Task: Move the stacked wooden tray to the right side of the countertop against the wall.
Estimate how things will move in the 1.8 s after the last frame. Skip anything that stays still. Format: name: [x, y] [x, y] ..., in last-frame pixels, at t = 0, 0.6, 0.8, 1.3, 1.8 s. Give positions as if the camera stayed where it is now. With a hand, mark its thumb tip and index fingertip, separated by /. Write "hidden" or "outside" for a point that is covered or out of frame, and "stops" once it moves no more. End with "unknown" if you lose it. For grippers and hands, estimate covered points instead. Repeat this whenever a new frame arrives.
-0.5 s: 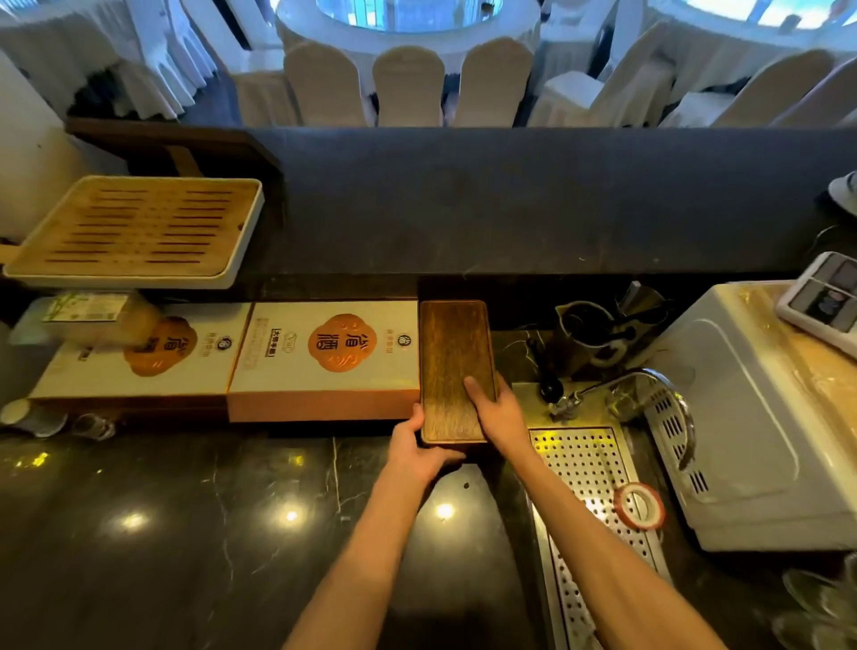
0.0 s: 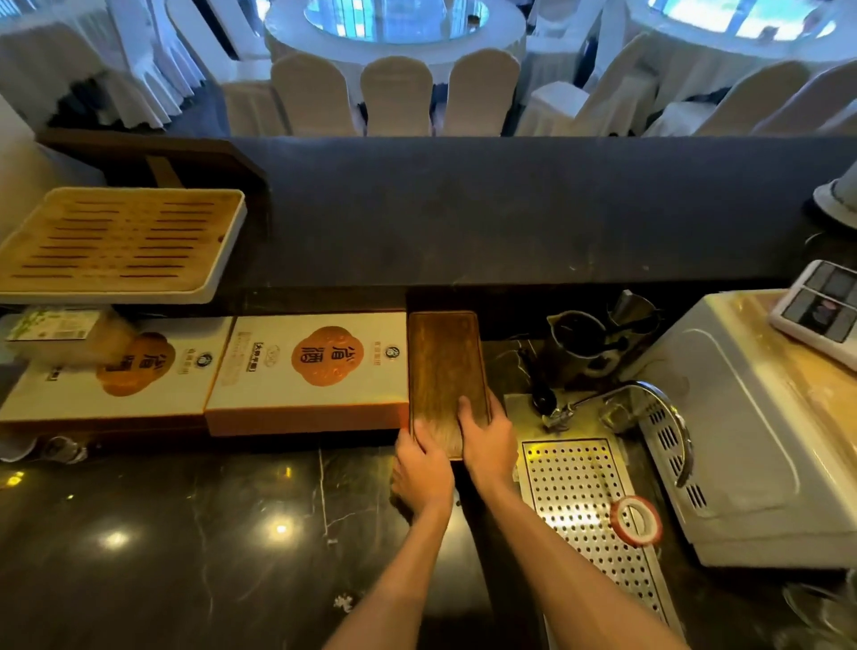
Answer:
left hand: [416, 423]/[429, 432] [414, 422]/[430, 436] [412, 423]/[430, 437] [437, 470]/[415, 423] [442, 466]/[450, 393]
right hand: [463, 397]/[474, 384] [467, 396]/[471, 387] [466, 397]/[467, 386] [465, 480]/[480, 403] [467, 469]/[463, 385]

